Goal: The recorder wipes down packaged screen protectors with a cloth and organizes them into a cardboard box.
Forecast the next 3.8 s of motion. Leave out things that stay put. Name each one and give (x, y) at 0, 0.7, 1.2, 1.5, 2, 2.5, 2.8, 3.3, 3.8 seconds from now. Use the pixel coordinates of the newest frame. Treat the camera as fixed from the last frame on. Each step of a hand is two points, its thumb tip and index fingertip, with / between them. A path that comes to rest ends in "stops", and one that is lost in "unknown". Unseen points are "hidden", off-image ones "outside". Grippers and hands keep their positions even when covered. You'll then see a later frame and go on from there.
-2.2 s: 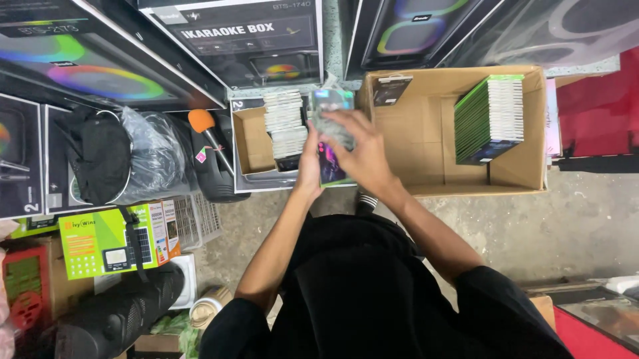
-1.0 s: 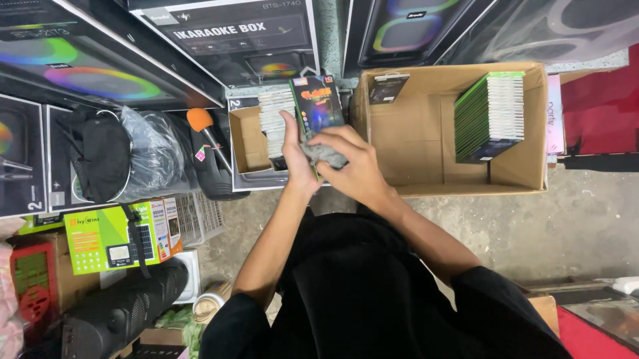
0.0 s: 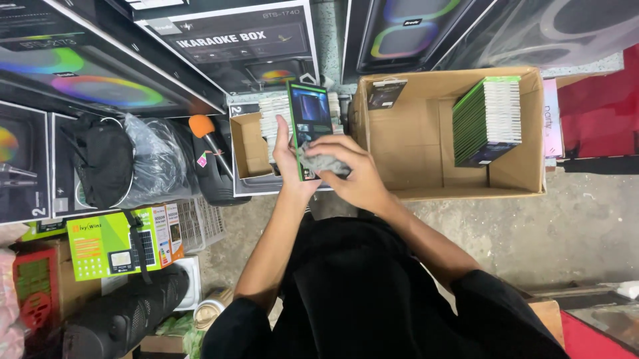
grey cloth: (323, 164) (362, 116) (311, 170) (301, 169) (303, 161) (304, 155) (302, 157) (303, 156) (309, 158)
black and green screen protector pack: (312, 128) (340, 144) (302, 124) (276, 133) (267, 155) (279, 156) (278, 158) (279, 161) hidden
left hand: (277, 118)/(316, 116) (321, 131)/(334, 109) (270, 113)/(310, 107) (247, 127)/(282, 119) (277, 153)/(253, 128) (277, 159)/(272, 147) (277, 166)/(269, 148) (274, 156)/(264, 142) (283, 163)/(266, 141)
right hand: (322, 175)/(311, 154) (361, 124)/(355, 102) (309, 175)/(295, 158) (301, 175)/(288, 162) (288, 141)/(275, 127) (289, 156)/(299, 144) (287, 159)/(297, 145) (287, 154)/(296, 149) (297, 159)/(306, 156)

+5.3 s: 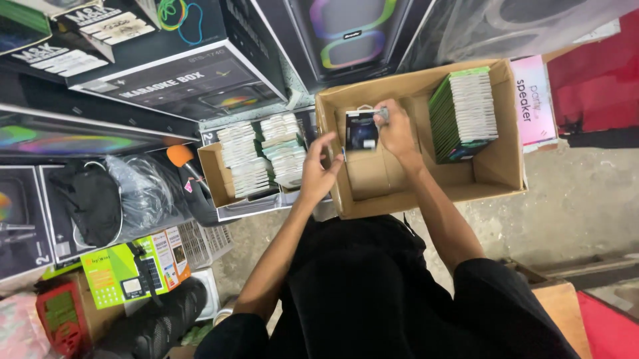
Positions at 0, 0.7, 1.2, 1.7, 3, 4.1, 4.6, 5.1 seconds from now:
grey cloth: (381, 116) (347, 119) (284, 135) (266, 186) (262, 190) (293, 177) (261, 211) (284, 146)
black and green screen protector pack: (361, 130) (321, 149) (305, 164) (244, 141) (266, 158) (282, 144) (263, 157) (273, 167)
left hand: (342, 156)/(334, 134) (293, 136)/(317, 123) (275, 147)/(288, 130) (207, 139)/(238, 128) (229, 152)/(240, 131) (267, 147)/(258, 129) (218, 149)/(261, 137) (246, 160)/(271, 151)
right hand: (378, 114)/(378, 107) (353, 112)/(350, 96) (277, 142)/(277, 121) (262, 193)/(253, 181) (255, 194)/(248, 180) (293, 167)/(289, 149) (258, 213)/(242, 204) (280, 150)/(274, 135)

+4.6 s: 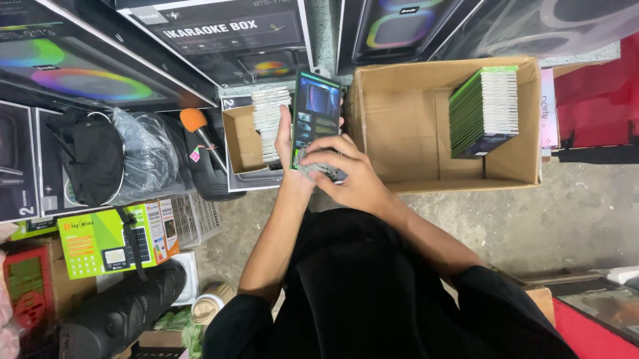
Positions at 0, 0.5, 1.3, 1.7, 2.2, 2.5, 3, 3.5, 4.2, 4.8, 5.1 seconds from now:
grey cloth: (321, 171) (349, 108) (321, 140) (292, 146) (281, 146) (256, 173) (283, 129) (301, 151) (297, 158) (302, 139) (288, 97)
black and green screen protector pack: (316, 122) (323, 134) (305, 139) (301, 144) (259, 136) (242, 131) (252, 141) (272, 155) (277, 161) (281, 162) hidden
left hand: (279, 105)/(324, 98) (304, 121)/(327, 116) (279, 128)/(292, 114) (273, 135)/(290, 129) (230, 130)/(247, 121) (220, 129)/(222, 101) (280, 160)/(259, 136) (263, 166)/(253, 155) (266, 166)/(260, 158) (274, 171)/(259, 157) (278, 168)/(260, 153)
right hand: (316, 173)/(306, 160) (344, 112)/(343, 95) (319, 144)/(311, 132) (285, 151)/(279, 137) (279, 152)/(266, 141) (249, 175)/(241, 161) (266, 127)/(266, 113) (282, 156)/(283, 142) (284, 161)/(285, 151) (288, 149)/(286, 133) (277, 103)/(276, 77)

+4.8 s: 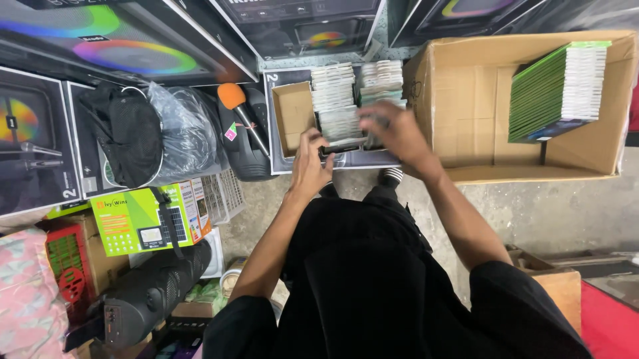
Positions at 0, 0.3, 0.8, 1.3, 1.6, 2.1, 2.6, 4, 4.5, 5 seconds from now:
grey cloth: (377, 122) (362, 74) hidden hidden hidden hidden hidden hidden hidden hidden
left hand: (334, 154)/(323, 140) (339, 152)/(324, 136) (338, 155)/(317, 110) (335, 157)/(320, 110) (333, 158)/(321, 112) (326, 160)/(330, 123) (312, 99)/(307, 74) (335, 107)/(318, 78) (331, 104)/(311, 78) (331, 106)/(313, 84)
right hand: (359, 132)/(359, 114) (349, 80)/(351, 50) (322, 93)/(316, 59) (323, 96)/(317, 63) (323, 96)/(322, 68) (328, 98)/(326, 71) (347, 94)/(330, 54) (360, 93)/(338, 59) (356, 95)/(332, 69) (358, 98)/(329, 67)

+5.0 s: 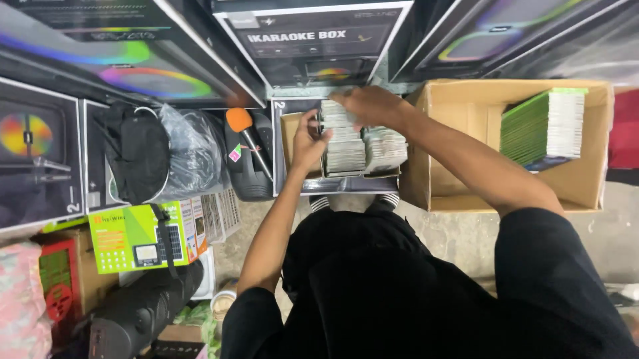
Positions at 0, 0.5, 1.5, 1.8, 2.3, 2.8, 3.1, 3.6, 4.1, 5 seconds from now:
grey cloth: hidden (366, 130) (365, 157) (365, 154) (396, 157) (397, 163) (391, 157) (377, 162) (375, 142) (460, 139)
small empty cardboard box: (292, 140) (292, 140) (292, 140) (292, 140) (292, 140) (292, 140) (292, 140) (294, 140) (341, 103) (429, 112)
small box of white-topped packs: (342, 138) (346, 134) (350, 130) (360, 131) (382, 139) (398, 144) (385, 153) (385, 153) (385, 153) (370, 135)
small box of white and teal packs: (384, 143) (384, 143) (384, 143) (384, 143) (396, 135) (404, 136) (402, 131) (402, 131) (402, 131) (383, 128)
left hand: (332, 132)/(316, 111) (328, 139)/(318, 138) (339, 162)/(323, 144) (342, 160)/(309, 133) (350, 163)/(328, 133) (351, 159)/(326, 135) (324, 154)/(307, 144) (289, 167)/(288, 164) (315, 140)/(317, 135) (382, 156)/(389, 134)
right hand: (358, 128)/(333, 98) (352, 142)/(355, 118) (355, 173)/(357, 140) (358, 167)/(362, 139) (386, 162)/(387, 146) (392, 174)/(386, 161) (384, 162)/(380, 150) (366, 165)/(367, 157) (356, 149)/(373, 110) (456, 143)/(464, 111)

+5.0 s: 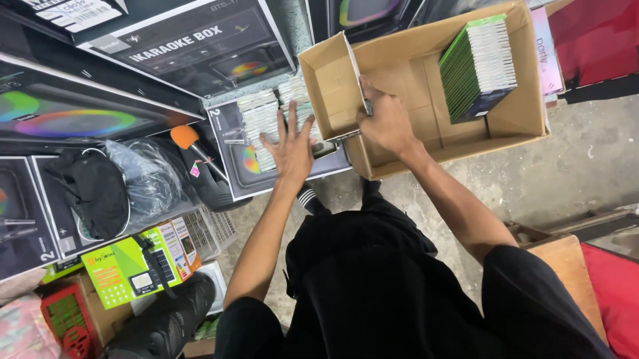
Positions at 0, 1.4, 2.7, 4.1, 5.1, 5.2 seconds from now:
small empty cardboard box: (332, 87) (324, 97) (314, 106) (322, 120) (311, 129) (310, 127)
small box of white-topped packs: (264, 130) (247, 130) (231, 144) (228, 143) (212, 146) (213, 146)
small box of white and teal packs: (303, 115) (281, 127) stops
left hand: (313, 142)/(312, 118) (289, 138)/(255, 114) (238, 147)/(215, 149) (231, 137)/(209, 130) (218, 151)/(210, 142) (220, 150)/(211, 141)
right hand: (364, 111)/(363, 76) (351, 126)/(355, 78) (340, 130)/(343, 86) (347, 141)/(348, 111) (326, 144)/(336, 121) (321, 141)/(331, 116)

